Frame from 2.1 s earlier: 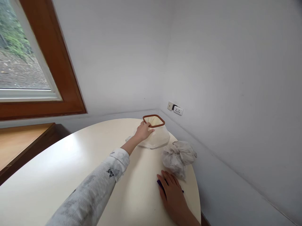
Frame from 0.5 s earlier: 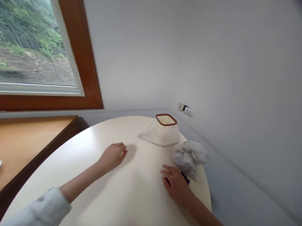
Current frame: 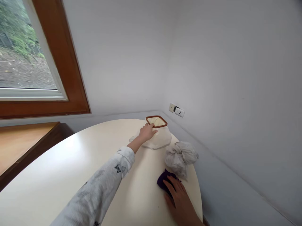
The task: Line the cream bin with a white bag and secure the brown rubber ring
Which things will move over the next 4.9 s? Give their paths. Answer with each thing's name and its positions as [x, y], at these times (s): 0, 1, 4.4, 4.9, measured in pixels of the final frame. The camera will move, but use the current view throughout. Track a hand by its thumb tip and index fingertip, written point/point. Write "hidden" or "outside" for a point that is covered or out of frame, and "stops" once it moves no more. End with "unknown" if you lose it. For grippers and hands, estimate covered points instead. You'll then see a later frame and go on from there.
cream plastic bin: [156, 131] [103, 164] [97, 158] [94, 154]
brown rubber ring: [157, 122] [104, 149] [110, 132] [132, 123]
white plastic liner bag: [155, 138] [110, 174] [117, 170] [117, 164]
left hand: [157, 130]/[154, 127] [97, 167]/[95, 167] [104, 171]/[87, 156] [85, 168]/[85, 169]
right hand: [167, 194]/[163, 181] [157, 186]/[155, 181] [116, 151]/[110, 150] [134, 138]/[132, 134]

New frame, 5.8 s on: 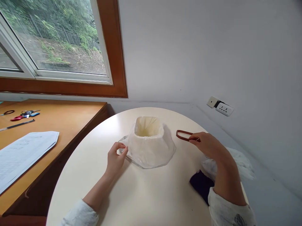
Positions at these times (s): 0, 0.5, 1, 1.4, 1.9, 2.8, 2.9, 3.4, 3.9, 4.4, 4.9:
brown rubber ring: [189, 136] [185, 149] [166, 145] [174, 151] [178, 155] stops
white plastic liner bag: [149, 148] [148, 148] [142, 149] [142, 148] [144, 149] [143, 147] [143, 145] [144, 139] [144, 136] [144, 137] [144, 134]
left hand: [127, 147]/[125, 150] [128, 147]/[126, 150] [129, 146]/[129, 140] [130, 148]/[130, 141] [128, 147]/[129, 144] [117, 146]/[117, 147] [116, 145]/[116, 147] [114, 140]/[116, 139] [109, 138]/[112, 131] [112, 145]/[111, 131] [118, 137]/[117, 123]
right hand: [193, 140]/[190, 144] [190, 157]/[189, 160] [170, 151]/[170, 157] [177, 160]/[179, 161] [171, 150]/[175, 154] [167, 141]/[165, 141] [169, 139]/[168, 139] [175, 134]/[175, 133] [179, 131]/[177, 126] [182, 135]/[183, 128] [176, 125]/[173, 121]

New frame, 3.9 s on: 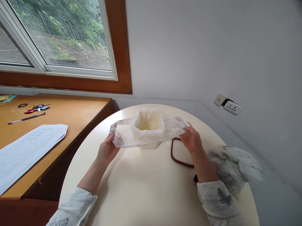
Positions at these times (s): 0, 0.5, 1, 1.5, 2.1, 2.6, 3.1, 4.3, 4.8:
white plastic liner bag: [149, 132] [150, 133] [149, 130] [153, 121] [153, 120] [154, 124] [160, 150] [155, 151] [173, 137]
left hand: [115, 132]/[117, 126] [117, 139]/[116, 126] [124, 132]/[123, 118] [116, 121]/[118, 113] [99, 114]/[96, 105] [96, 116]/[93, 115] [102, 137]/[112, 129] [151, 182]/[164, 193] [146, 177]/[160, 188]
right hand: [184, 128]/[183, 123] [188, 132]/[189, 125] [182, 122]/[179, 118] [197, 122]/[195, 116] [214, 119]/[217, 120] [219, 119]/[218, 115] [229, 137]/[229, 144] [161, 131]/[163, 116] [212, 112]/[205, 110]

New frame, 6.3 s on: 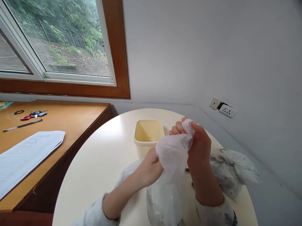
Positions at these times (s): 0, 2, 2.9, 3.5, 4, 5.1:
white plastic liner bag: [170, 163] [174, 155] [133, 121] [116, 139] [116, 141] [114, 143]
left hand: [174, 157]/[177, 142] [152, 174]/[156, 179] [116, 130]/[123, 122] [116, 144]/[120, 132] [119, 144]/[119, 131] [115, 124]/[112, 126]
right hand: [193, 121]/[190, 130] [219, 123]/[227, 131] [201, 118]/[201, 112] [191, 120]/[191, 117] [184, 122]/[182, 122] [186, 122]/[185, 122]

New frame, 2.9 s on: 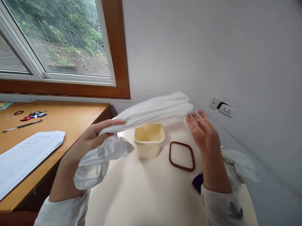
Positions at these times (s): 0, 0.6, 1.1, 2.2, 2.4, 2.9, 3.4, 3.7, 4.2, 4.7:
white plastic liner bag: [132, 121] [116, 139] [115, 141] stops
knotted filled plastic bag: [238, 168] [238, 168] [238, 168] [238, 168] [238, 168] [238, 168] [238, 168] [238, 168] [238, 168] [223, 169]
left hand: [116, 130]/[123, 122] [116, 144]/[120, 132] [119, 144]/[118, 131] [114, 124]/[112, 126] [113, 125]/[110, 127] [112, 127]/[108, 129] [114, 124]/[110, 127] [115, 127]/[109, 130] [120, 125]/[112, 130] [123, 126]/[120, 126]
right hand: [200, 118]/[201, 112] [191, 120]/[190, 116] [184, 122]/[182, 122] [186, 122]/[185, 121] [186, 122]/[185, 121] [188, 120]/[188, 121] [189, 119]/[189, 117] [198, 121]/[199, 119] [229, 135]/[228, 134] [232, 155]/[237, 150]

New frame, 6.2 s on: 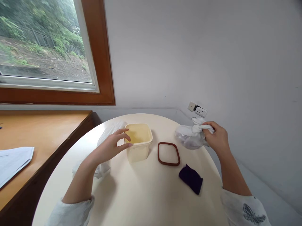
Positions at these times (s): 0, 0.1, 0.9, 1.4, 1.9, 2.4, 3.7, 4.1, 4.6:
knotted filled plastic bag: [192, 135] [189, 132] [149, 159] [151, 156] [145, 157] [143, 153] [141, 157] [141, 156] [145, 155]
left hand: [131, 143]/[130, 144] [131, 141]/[131, 143] [143, 154]/[143, 138] [144, 155]/[151, 146] [143, 149]/[147, 149] [142, 145]/[143, 149] [144, 147]/[143, 148] [142, 147]/[141, 141] [143, 143]/[143, 145]
right hand: [205, 129]/[202, 126] [202, 125]/[200, 123] [154, 136]/[152, 138] [156, 138]/[156, 141] [155, 141]/[151, 135] [159, 132]/[157, 125] [148, 144]/[142, 140] [150, 142]/[144, 139] [150, 139]/[146, 135]

